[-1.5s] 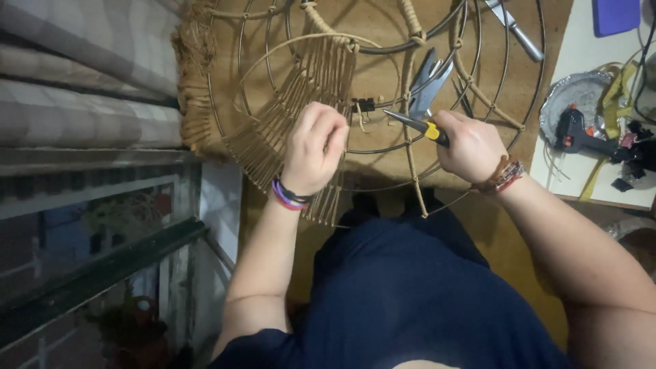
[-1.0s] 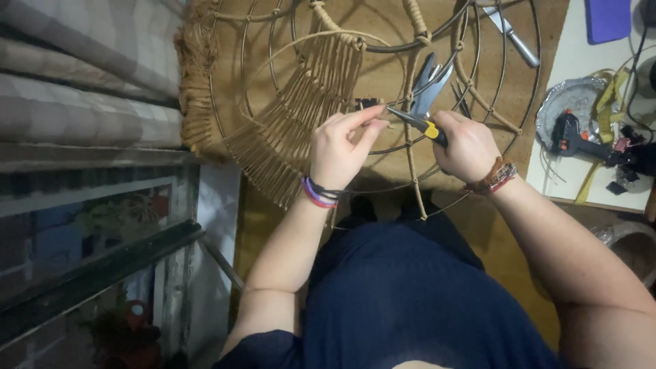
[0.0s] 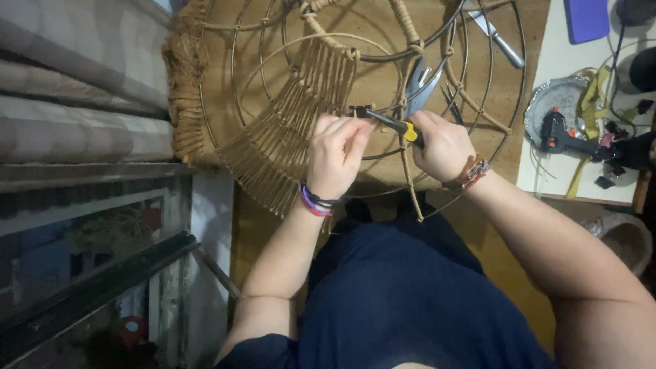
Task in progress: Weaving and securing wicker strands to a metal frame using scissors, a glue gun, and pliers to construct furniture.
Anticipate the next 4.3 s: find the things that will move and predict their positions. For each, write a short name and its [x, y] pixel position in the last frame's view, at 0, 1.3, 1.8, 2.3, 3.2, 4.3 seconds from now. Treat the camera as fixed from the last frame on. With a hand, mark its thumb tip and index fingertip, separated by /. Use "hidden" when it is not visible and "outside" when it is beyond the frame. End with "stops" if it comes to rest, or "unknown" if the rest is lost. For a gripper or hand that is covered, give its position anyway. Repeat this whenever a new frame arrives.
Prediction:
right hand: [419, 140]/[412, 123] [418, 143]/[412, 131] [420, 140]/[414, 130] [431, 146]/[420, 103] [429, 141]/[421, 129] [393, 128]/[389, 118]

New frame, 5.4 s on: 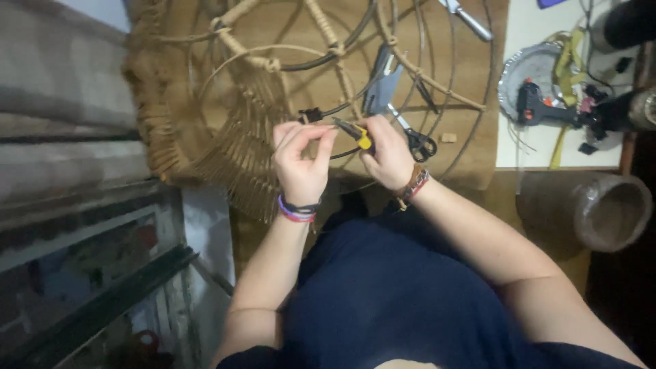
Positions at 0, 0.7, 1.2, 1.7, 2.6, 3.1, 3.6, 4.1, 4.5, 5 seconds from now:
yellow and black pliers: [358, 135] [449, 119] [447, 132] stops
blue-grey stapler: [381, 82] [381, 82] [377, 89] [376, 106] [371, 155] [335, 155] [332, 153] [334, 156] [353, 160] [408, 172]
long tan wicker strand: [266, 47] [258, 66] [251, 66] [252, 57] [248, 72] [255, 75] [265, 82] [276, 86] [268, 81] [253, 74]
left hand: [335, 130]/[332, 132] [322, 134]/[320, 132] [319, 140]/[318, 135] [324, 144]/[326, 139] [328, 149]/[330, 148] [326, 152]/[331, 152] [328, 154]/[333, 153] [331, 155]/[337, 154] [333, 155]/[336, 151] [334, 153]/[338, 148]
right hand: [368, 149]/[359, 124] [439, 147]/[461, 124] [385, 95]/[368, 72] [394, 131]/[397, 92] [402, 178]/[406, 154] [389, 179]/[388, 147] [388, 176]/[389, 150] [381, 182]/[387, 156] [390, 185]/[399, 155] [424, 192]/[434, 169]

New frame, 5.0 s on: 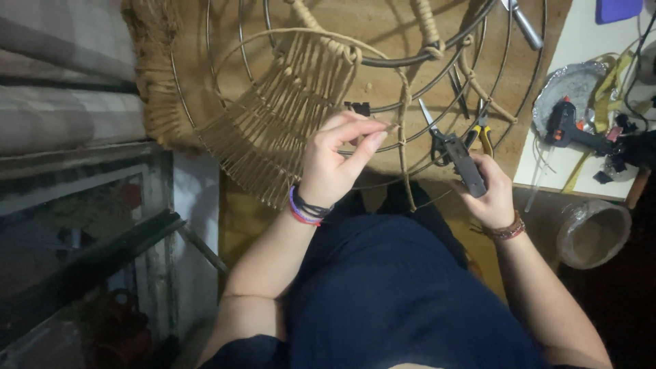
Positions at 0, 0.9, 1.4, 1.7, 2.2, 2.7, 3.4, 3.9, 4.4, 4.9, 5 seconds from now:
yellow and black pliers: [481, 126] [481, 126] [481, 126] [490, 109] [487, 109] [528, 155] [459, 217] [446, 211] [465, 183] [477, 169] [477, 169]
blue-grey stapler: [464, 166] [405, 85] [430, 103] stops
long tan wicker strand: [302, 30] [305, 35] [308, 52] [315, 49] [319, 45] [324, 44] [353, 45] [360, 49] [355, 43] [351, 38] [349, 38]
left hand: [383, 136]/[388, 130] [387, 132]/[385, 127] [390, 129]/[382, 127] [388, 128]/[382, 126] [392, 127]/[388, 127] [400, 139]/[401, 127] [416, 148]/[425, 150] [416, 149]/[425, 150] [416, 146]/[423, 144] [415, 144]/[421, 142] [413, 141]/[420, 141]
right hand: [450, 182]/[464, 159] [406, 104]/[415, 79] [464, 143]/[494, 121] [463, 139]/[489, 118] [479, 125]/[489, 111] [507, 176]/[500, 167] [435, 239]/[406, 200] [430, 236]/[401, 203] [450, 190]/[453, 156] [487, 173]/[480, 133] [490, 171]/[482, 132]

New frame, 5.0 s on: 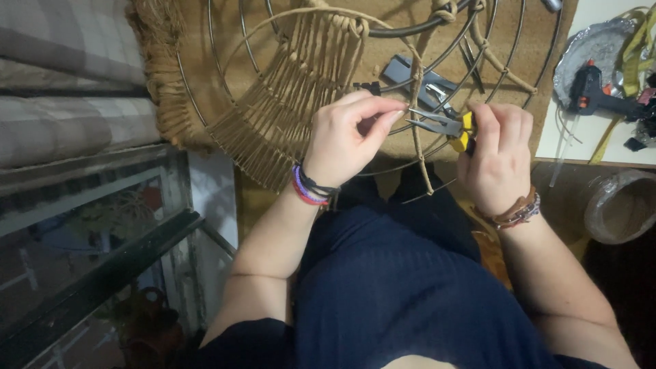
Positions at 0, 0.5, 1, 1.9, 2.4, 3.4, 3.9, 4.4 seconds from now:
yellow and black pliers: [456, 128] [460, 130] [457, 137] [438, 127] [463, 159] [492, 128] [504, 115] [504, 115]
black tweezers: [473, 67] [473, 67] [473, 67] [473, 67] [473, 67] [445, 74] [522, 132] [506, 122]
long tan wicker strand: [320, 9] [322, 7] [326, 7] [326, 8] [309, 16] [265, 5] outside outside
left hand: [396, 110]/[404, 109] [395, 116]/[402, 108] [397, 111]/[404, 109] [393, 121]/[403, 112] [390, 122]/[393, 110] [350, 93]/[356, 93] [379, 102]/[375, 79] [400, 117]/[399, 115]
right hand: [485, 139]/[472, 97] [482, 128]/[476, 100] [470, 131]/[464, 109] [452, 125]/[444, 108] [460, 180]/[449, 158] [452, 102]/[448, 88] [531, 156]/[537, 145] [501, 150]/[488, 135]

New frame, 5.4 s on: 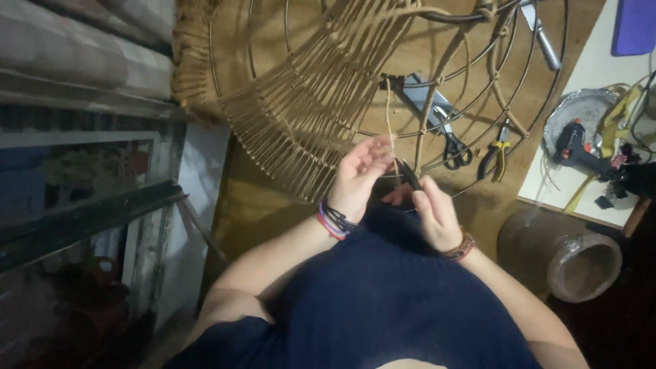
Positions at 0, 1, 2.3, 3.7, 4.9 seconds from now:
black tweezers: [409, 176] [439, 160] [392, 153] [403, 143] [415, 152]
left hand: [391, 155]/[389, 139] [375, 143]/[375, 139] [376, 147]/[380, 138] [382, 157]/[388, 145] [382, 155]/[389, 144]
right hand: [417, 190]/[402, 194] [454, 172]/[436, 179] [420, 172]/[418, 158] [434, 162]/[420, 149] [431, 168]/[432, 160]

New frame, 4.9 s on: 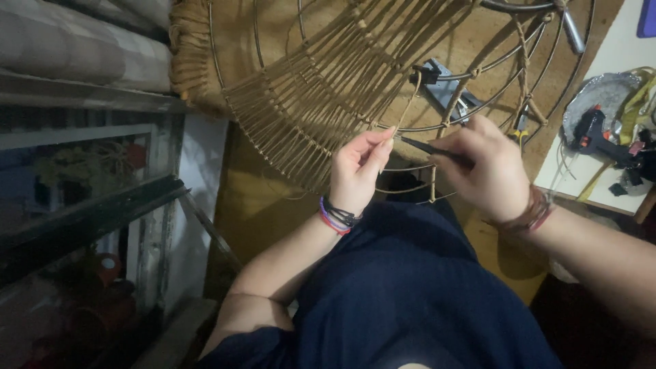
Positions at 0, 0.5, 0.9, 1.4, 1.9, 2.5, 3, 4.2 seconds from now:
black tweezers: [433, 151] [419, 146] [420, 147] [417, 151] [431, 161] [424, 154] stops
long tan wicker strand: [402, 118] [402, 120] [400, 121] [402, 130] stops

